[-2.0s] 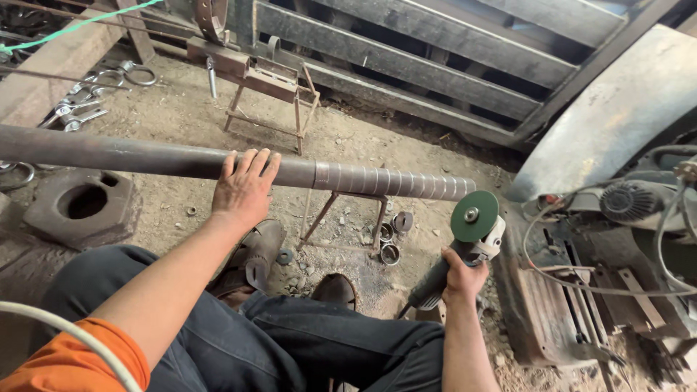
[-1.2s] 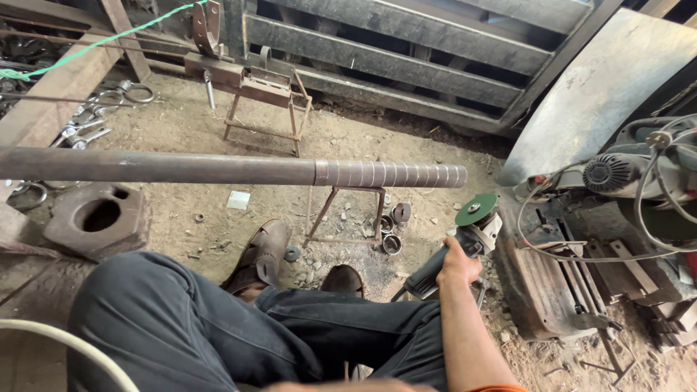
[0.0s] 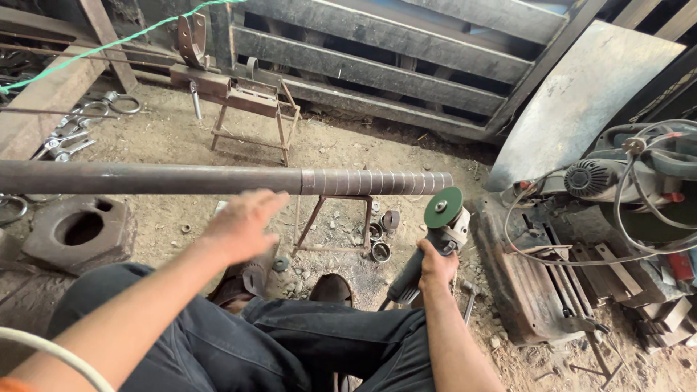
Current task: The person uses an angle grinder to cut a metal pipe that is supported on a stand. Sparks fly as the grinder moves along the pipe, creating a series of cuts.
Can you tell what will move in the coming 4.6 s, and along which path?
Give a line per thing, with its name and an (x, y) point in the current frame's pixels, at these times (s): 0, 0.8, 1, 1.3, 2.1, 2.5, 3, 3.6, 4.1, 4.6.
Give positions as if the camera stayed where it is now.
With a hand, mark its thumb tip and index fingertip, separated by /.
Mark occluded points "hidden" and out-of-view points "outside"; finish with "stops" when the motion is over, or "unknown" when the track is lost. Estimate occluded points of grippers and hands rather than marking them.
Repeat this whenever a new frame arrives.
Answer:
angle grinder with green disc: (437, 242) (414, 235) (412, 234) stops
left hand: (274, 236)/(286, 196) (250, 198)/(245, 173) (253, 195)/(254, 165) (253, 193)/(253, 157) (254, 192)/(253, 157) (254, 192)/(252, 157) (253, 193)/(251, 157) stops
right hand: (421, 241)/(434, 241) (400, 241)/(414, 234) (399, 241)/(413, 234) (397, 239)/(411, 234) stops

